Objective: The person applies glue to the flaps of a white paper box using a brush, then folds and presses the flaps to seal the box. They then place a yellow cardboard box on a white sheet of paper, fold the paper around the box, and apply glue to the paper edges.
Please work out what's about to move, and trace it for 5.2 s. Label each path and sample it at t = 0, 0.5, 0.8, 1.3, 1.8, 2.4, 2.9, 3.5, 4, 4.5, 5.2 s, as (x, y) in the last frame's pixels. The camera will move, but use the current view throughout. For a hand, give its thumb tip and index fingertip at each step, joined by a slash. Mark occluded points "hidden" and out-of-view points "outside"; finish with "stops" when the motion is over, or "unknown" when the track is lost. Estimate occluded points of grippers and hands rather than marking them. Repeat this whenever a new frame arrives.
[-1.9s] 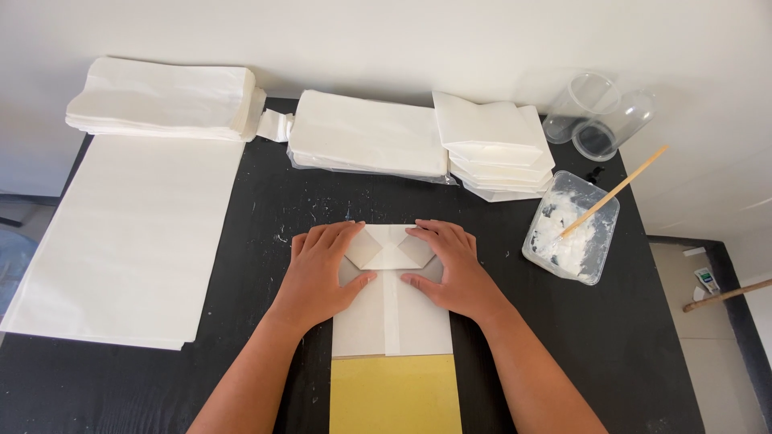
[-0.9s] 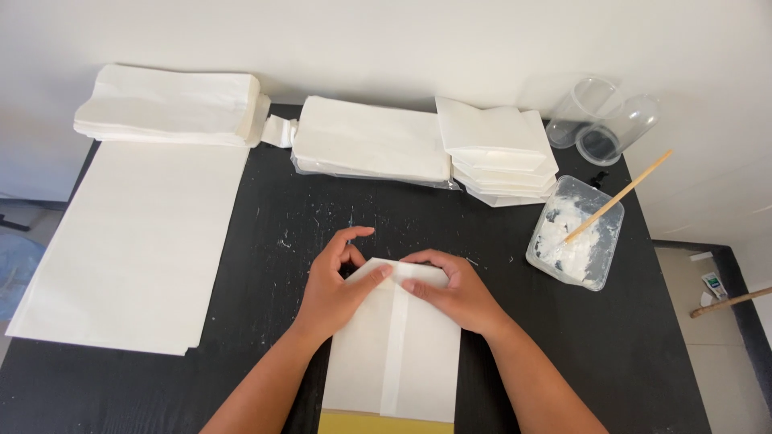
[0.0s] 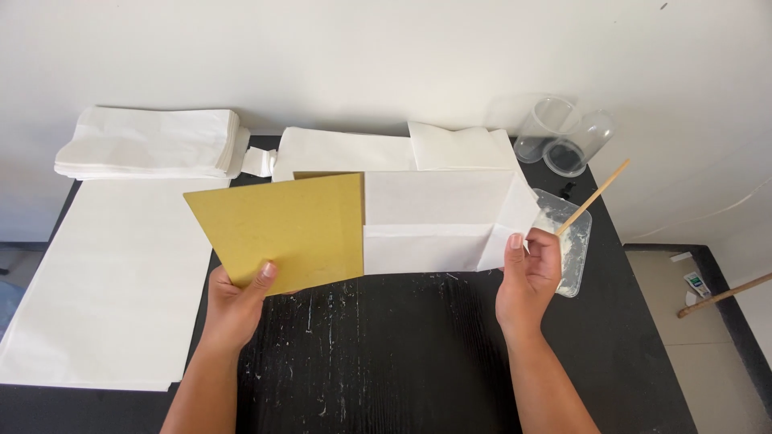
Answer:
folded white paper bag: (444, 222) (444, 231) (515, 223) (545, 174) (489, 147) (481, 150) stops
yellow cardboard template: (316, 229) (323, 234) (337, 225) (318, 177) (299, 186) (315, 188) (416, 257) (386, 331) (397, 327) stops
left hand: (277, 262)/(280, 252) (272, 258)/(279, 255) (242, 254)/(246, 243) (247, 249)/(245, 230) (248, 264)/(239, 242) (259, 275)/(251, 251) outside/(393, 382) (180, 355)/(169, 314) (137, 397)/(137, 345) (159, 380)/(154, 348) (93, 342)/(132, 324)
right hand: (521, 238)/(523, 239) (526, 236)/(514, 249) (596, 231)/(582, 238) (597, 229)/(608, 216) (490, 177)/(518, 158) (474, 176)/(467, 173) (462, 300)/(448, 269) (423, 335)/(428, 332) (430, 327)/(430, 330) (426, 332)/(426, 335) (424, 332)/(425, 335)

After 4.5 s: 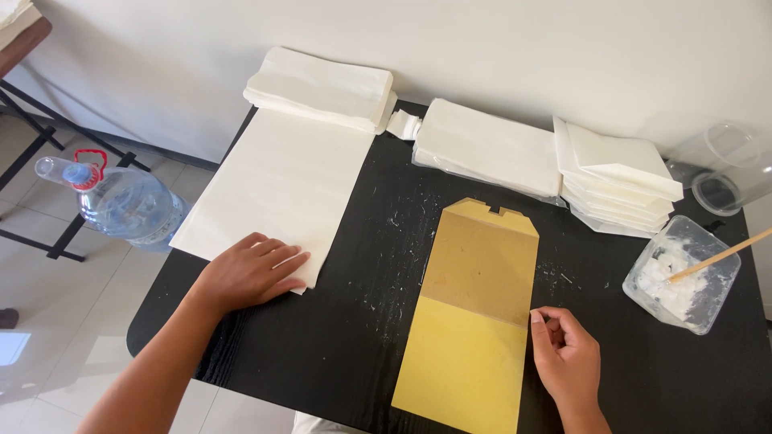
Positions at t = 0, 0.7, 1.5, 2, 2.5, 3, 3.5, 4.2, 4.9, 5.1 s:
white paper sheet: (280, 193) (278, 190) (282, 189) (277, 188) (265, 186) (260, 175) (235, 170) (340, 263) (512, 281) (498, 270)
left hand: (304, 282)/(305, 256) (268, 236)/(301, 231) (276, 241)/(281, 228) (300, 255)/(299, 256) (305, 248)/(296, 236) (292, 236)/(288, 238) (241, 234)/(252, 230) (243, 363)/(230, 342) (432, 186)/(427, 181) (432, 185)/(427, 198)
right hand: (535, 318)/(532, 321) (532, 317)/(529, 321) (529, 319)/(527, 324) (531, 318)/(531, 320) (390, 193)/(391, 174) (363, 116)/(338, 126) (360, 115)/(351, 123) (491, 220)/(476, 208) (615, 244)/(656, 216) (565, 260)/(579, 233)

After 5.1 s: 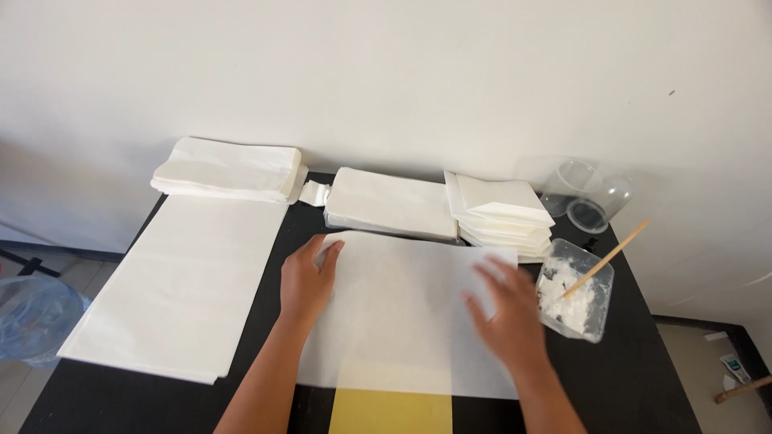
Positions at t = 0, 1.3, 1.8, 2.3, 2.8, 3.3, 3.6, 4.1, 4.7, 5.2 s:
yellow cardboard template: (392, 406) (319, 316) (308, 391) outside outside outside outside (382, 393) (395, 390) (394, 389)
white paper sheet: (408, 313) (426, 303) (415, 323) (458, 366) stops
left hand: (337, 244)/(336, 256) (260, 228)/(264, 235) (253, 262)/(257, 253) (293, 341)/(287, 322) (204, 393)/(213, 403) (202, 375)/(216, 386) (278, 338)/(283, 360) (340, 259)/(345, 262) (387, 264)/(384, 267) (389, 274)/(383, 273)
right hand: (467, 293)/(473, 267) (444, 311)/(448, 276) (463, 318)/(464, 295) outside outside outside outside outside (457, 316)/(453, 287) (457, 301)/(464, 275)

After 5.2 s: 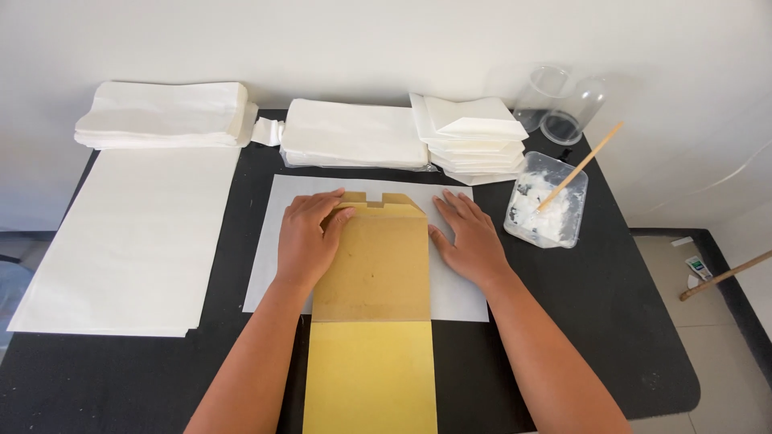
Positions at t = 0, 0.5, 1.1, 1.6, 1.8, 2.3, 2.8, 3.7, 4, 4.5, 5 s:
left hand: (353, 205)/(347, 206) (346, 222)/(342, 217) (350, 219)/(347, 210) (348, 220)/(345, 211) (349, 219)/(344, 211) (348, 219)/(345, 212) (349, 218)/(345, 210) (352, 220)/(349, 213) (354, 222)/(351, 210) (389, 264)/(389, 228) (391, 261)/(387, 227)

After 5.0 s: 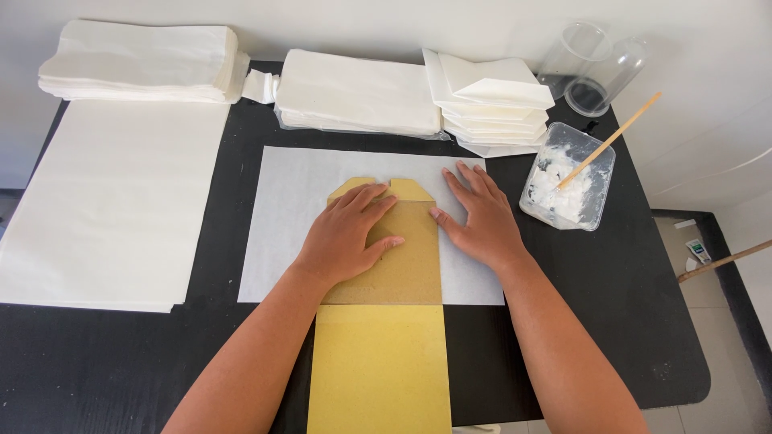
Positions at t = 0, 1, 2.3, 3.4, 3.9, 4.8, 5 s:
white paper sheet: (289, 223) (289, 223) (289, 223) (284, 221) (290, 222) (307, 225) (302, 225)
left hand: (397, 239)/(393, 201) (399, 240)/(394, 201) (398, 239)/(391, 196) (394, 237)/(388, 199) (371, 219)/(382, 192) (383, 244)/(417, 202) (440, 263)/(446, 226)
right hand: (433, 209)/(444, 174) (433, 209)/(443, 174) (444, 202)/(460, 171) (442, 203)/(447, 149) (385, 210)/(381, 163) (412, 328)/(434, 279) (411, 328)/(434, 276)

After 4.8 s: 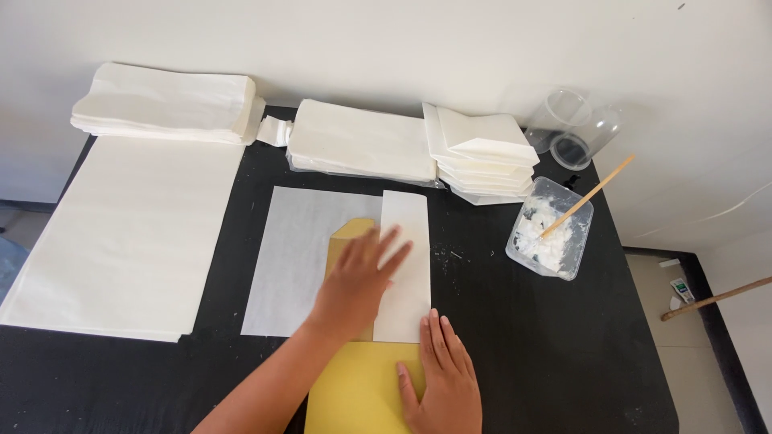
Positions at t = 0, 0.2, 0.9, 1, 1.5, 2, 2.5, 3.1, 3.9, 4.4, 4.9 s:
left hand: (378, 283)/(410, 246) (430, 303)/(437, 268) (424, 332)/(429, 291) (428, 338)/(431, 299) (433, 249)/(433, 216) (383, 335)/(389, 318) (380, 334)/(386, 321) (380, 334)/(386, 319) (380, 332)/(388, 318) (379, 331)/(391, 313) (378, 332)/(391, 311)
right hand: (401, 364)/(423, 318) (400, 364)/(423, 316) (400, 366)/(418, 323) (401, 367)/(419, 320) (401, 363)/(423, 318) (398, 365)/(421, 318) (410, 251)/(422, 224) (378, 245)/(386, 212) (375, 240)/(398, 205) (402, 234)/(420, 212) (389, 241)/(400, 208)

